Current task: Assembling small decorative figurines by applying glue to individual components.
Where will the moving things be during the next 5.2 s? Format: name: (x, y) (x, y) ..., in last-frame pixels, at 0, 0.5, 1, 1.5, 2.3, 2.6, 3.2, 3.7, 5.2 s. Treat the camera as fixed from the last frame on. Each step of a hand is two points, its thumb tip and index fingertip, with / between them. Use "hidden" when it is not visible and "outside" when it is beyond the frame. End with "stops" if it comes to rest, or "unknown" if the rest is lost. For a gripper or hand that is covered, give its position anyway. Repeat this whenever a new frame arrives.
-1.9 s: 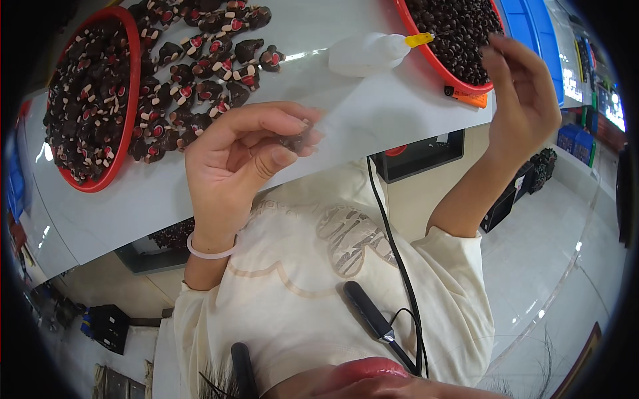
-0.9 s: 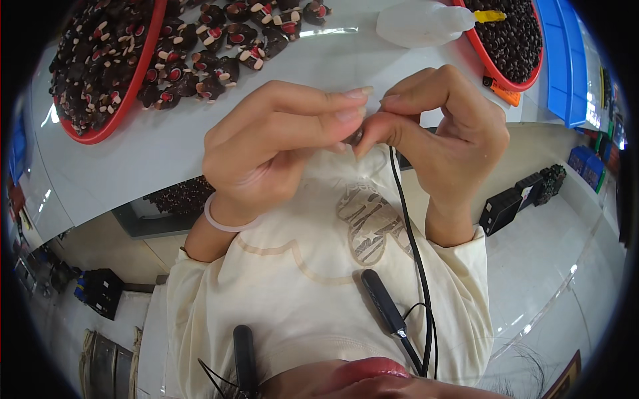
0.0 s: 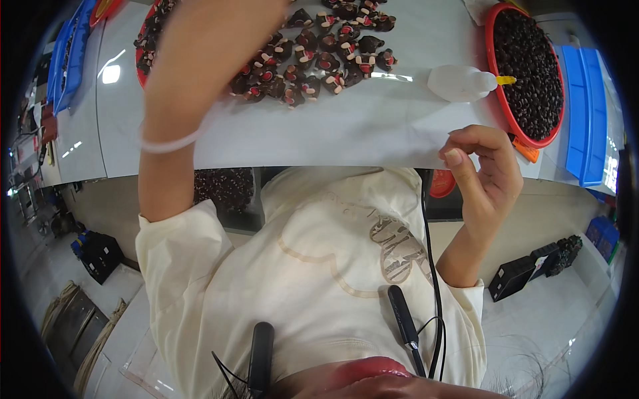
white glue bottle with yellow nozzle: (462, 84) (462, 84) (463, 87) (520, 148) (503, 153) (530, 140) (461, 85) stops
small brown monkey figurine: hidden hidden hidden (391, 119) (398, 122) (406, 123) (403, 124) (402, 123) hidden
left hand: outside (343, 10)/outside (385, 99)/(390, 82) (398, 132)/(399, 95) (399, 129)/(399, 101) (400, 130)/(403, 105) (401, 130)/(404, 106) (398, 132)/(404, 109) (207, 9)/outside
right hand: (444, 149)/(458, 137) (469, 148)/(476, 138) (462, 100)/(480, 77) (518, 171)/(535, 119) (481, 191)/(518, 128) (522, 167)/(543, 123) (549, 91)/(553, 78) (552, 116)/(564, 100) (407, 176)/(434, 148)

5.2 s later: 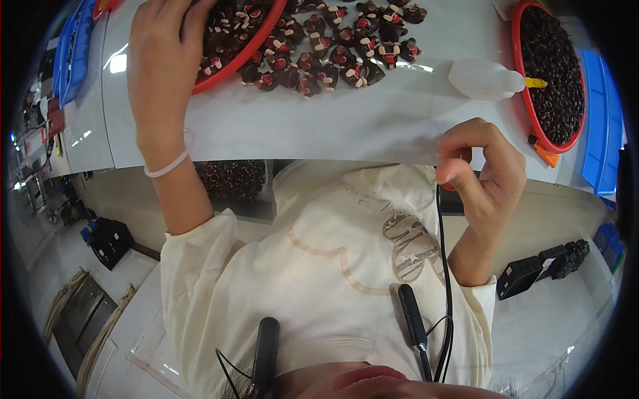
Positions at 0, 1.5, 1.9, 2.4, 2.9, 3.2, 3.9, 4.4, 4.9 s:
white glue bottle with yellow nozzle: (485, 80) (513, 127) (547, 170) (536, 175) (536, 176) (552, 179) (538, 189) (510, 108) (492, 90)
left hand: outside (445, 152)/(445, 117) (439, 147)/(441, 106) (443, 148)/(446, 104) (444, 147)/(445, 104) (445, 148)/(446, 105) (444, 149)/(442, 108) (443, 149)/(438, 96) (444, 151)/(440, 104)
right hand: (427, 178)/(456, 148) (511, 125)/(522, 94) (554, 197)/(569, 143) (536, 204)/(562, 145) (533, 208)/(561, 150) (555, 210)/(572, 152) (498, 241)/(537, 175) (508, 122)/(550, 102) (496, 161)/(519, 132)

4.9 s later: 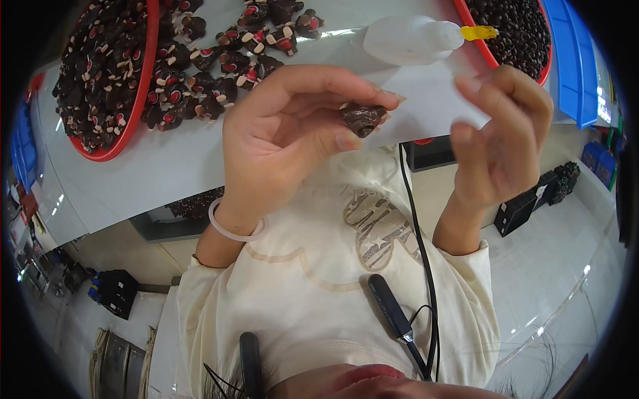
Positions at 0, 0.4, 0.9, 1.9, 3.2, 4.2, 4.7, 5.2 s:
small brown monkey figurine: (362, 119) (360, 125) (360, 123) (356, 120) (366, 133) hidden hidden hidden
small brown monkey figurine: hidden hidden hidden hidden hidden (198, 51) (220, 41) (283, 120)
left hand: (361, 139)/(346, 79) (366, 141)/(352, 87) (358, 139)/(355, 86) (362, 137)/(356, 92) (359, 146)/(354, 116) (113, 65)/(107, 32) (216, 52)/(234, 25) (309, 142)/(298, 89)
right hand: (439, 130)/(464, 83) (387, 172)/(387, 118) (527, 57)/(532, 45) (534, 67)/(543, 55) (377, 127)/(410, 113) (390, 139)/(415, 126) (397, 130)/(417, 131) (398, 57)/(424, 24)

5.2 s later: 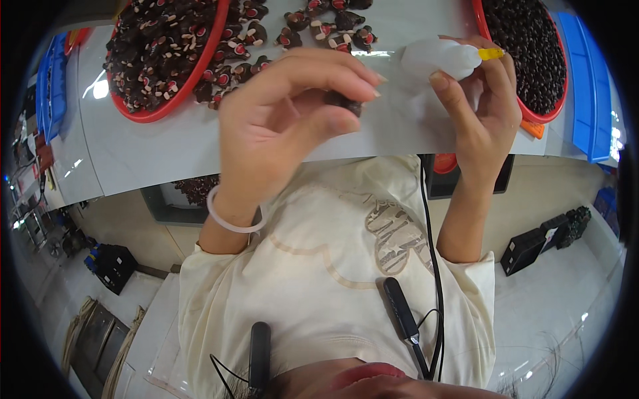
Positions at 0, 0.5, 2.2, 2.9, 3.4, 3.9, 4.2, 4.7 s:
white glue bottle with yellow nozzle: (441, 61) (529, 121) (448, 59) stops
small brown monkey figurine: (344, 103) (382, 107) (399, 116) (397, 113) (392, 119) (398, 142) (318, 92) hidden
tiny dark brown figurine part: hidden hidden hidden (514, 121) (402, 124) hidden hidden hidden
left hand: (362, 124)/(356, 84) (385, 121)/(388, 83) (388, 123)/(394, 97) (390, 121)/(397, 93) (388, 133)/(392, 99) (379, 137)/(394, 125) (333, 108)/(328, 62) (140, 14)/outside
right hand: (435, 78)/(459, 52) (534, 157)/(540, 87) (531, 69)/(535, 52) (509, 121)/(525, 98) (391, 140)/(415, 120) (384, 157)/(431, 133) (405, 176)/(425, 136) (401, 124)/(414, 123)

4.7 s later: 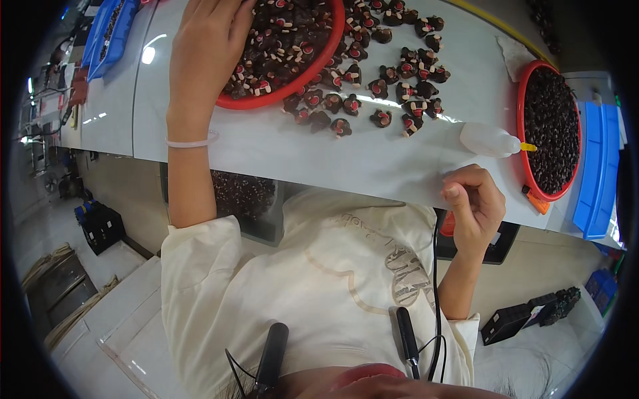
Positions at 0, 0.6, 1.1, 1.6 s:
left hand: (261, 5)/outside outside (392, 40)/(408, 34) (335, 71)/(344, 53)

